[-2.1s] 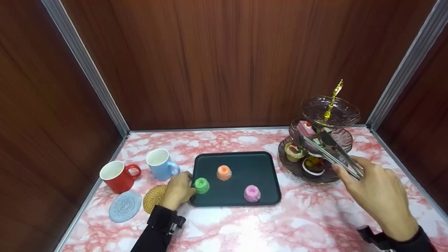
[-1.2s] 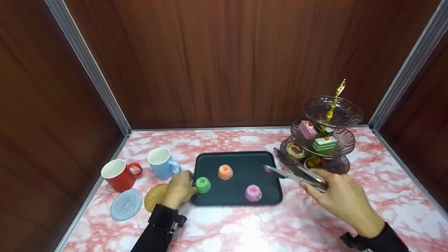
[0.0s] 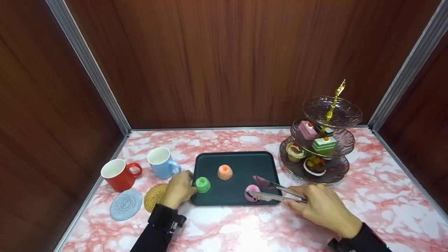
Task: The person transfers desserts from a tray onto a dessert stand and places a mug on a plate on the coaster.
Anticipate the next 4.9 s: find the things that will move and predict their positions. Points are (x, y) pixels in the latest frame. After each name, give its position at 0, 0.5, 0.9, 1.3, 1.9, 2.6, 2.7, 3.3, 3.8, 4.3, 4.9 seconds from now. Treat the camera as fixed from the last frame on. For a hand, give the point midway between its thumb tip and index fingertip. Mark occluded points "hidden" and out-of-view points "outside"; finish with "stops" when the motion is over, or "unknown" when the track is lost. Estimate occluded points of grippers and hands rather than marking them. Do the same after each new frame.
metal tongs: (278, 192) (276, 192) (278, 187) (286, 175) (300, 153) (320, 120) (322, 118) (332, 116) (333, 116) (318, 117) (286, 137)
pink round mini cake: (253, 193) (252, 191) (254, 184) (261, 169) (274, 141) (297, 104) (301, 101) (316, 103) (318, 107) stops
right hand: (289, 197) (288, 198) (290, 193) (298, 180) (314, 159) (334, 129) (337, 126) (345, 123) (345, 122) (329, 126) (299, 143)

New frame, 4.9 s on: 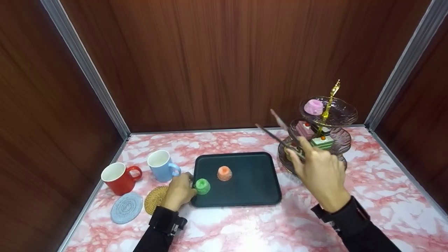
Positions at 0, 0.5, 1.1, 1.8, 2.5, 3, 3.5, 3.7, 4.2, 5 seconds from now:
metal tongs: (283, 137) (271, 148) (259, 160) (249, 170) (241, 175) (241, 174) (244, 172) (247, 170) (252, 165) (264, 154)
orange round mini cake: (225, 173) (225, 173) (225, 173) (225, 173) (225, 173) (224, 172) (227, 170) (229, 168) (234, 163) (244, 150)
right hand: (296, 142) (283, 154) (270, 163) (259, 172) (250, 175) (249, 176) (253, 174) (255, 171) (262, 167) (275, 158)

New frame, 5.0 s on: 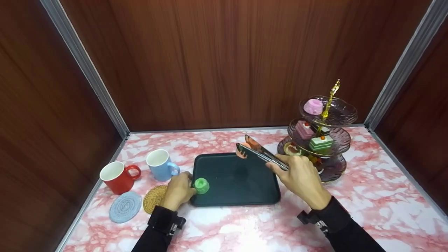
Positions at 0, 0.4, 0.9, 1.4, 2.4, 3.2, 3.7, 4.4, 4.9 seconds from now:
metal tongs: (263, 154) (268, 150) (283, 143) (302, 133) (344, 123) (368, 119) (365, 111) (357, 112) (362, 114)
orange round mini cake: (243, 150) (248, 145) (260, 136) (277, 124) (317, 107) (343, 105) (344, 101) (337, 105) (335, 106)
right hand: (274, 158) (279, 155) (295, 150) (315, 142) (354, 131) (380, 126) (375, 117) (366, 118) (369, 121)

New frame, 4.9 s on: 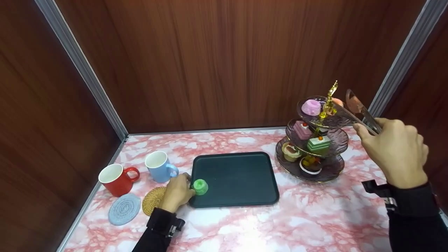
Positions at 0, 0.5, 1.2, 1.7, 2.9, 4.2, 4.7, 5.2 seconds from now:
metal tongs: (359, 115) (363, 119) (343, 125) (338, 126) (276, 151) (232, 176) (223, 182) (218, 184)
right hand: (366, 121) (369, 127) (356, 131) (348, 134) (287, 155) (242, 177) (236, 183) (231, 186)

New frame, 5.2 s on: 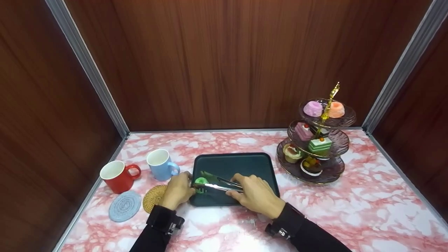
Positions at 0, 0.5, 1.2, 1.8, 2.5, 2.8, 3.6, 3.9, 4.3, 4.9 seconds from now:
metal tongs: (220, 183) (223, 181) (233, 175) (243, 170) (259, 160) (269, 154) (294, 139) (309, 132) (327, 126) (343, 124)
green round mini cake: (201, 185) (203, 182) (213, 174) (221, 167) (235, 156) (245, 148) (267, 128) (282, 119) (301, 109) (320, 107)
right hand: (233, 185) (236, 184) (246, 179) (256, 174) (272, 166) (282, 161) (308, 149) (322, 143) (339, 137) (356, 134)

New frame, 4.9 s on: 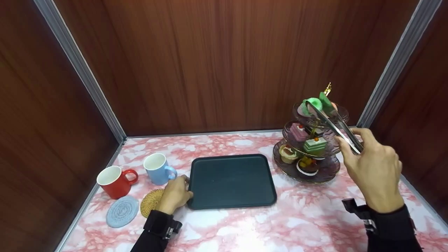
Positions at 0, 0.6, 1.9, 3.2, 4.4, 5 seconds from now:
metal tongs: (335, 123) (337, 126) (341, 128) (302, 133) (268, 156) (263, 166)
green round mini cake: (312, 107) (317, 112) (317, 120) stops
right hand: (348, 133) (350, 135) (353, 136) (313, 142) (279, 161) (273, 169)

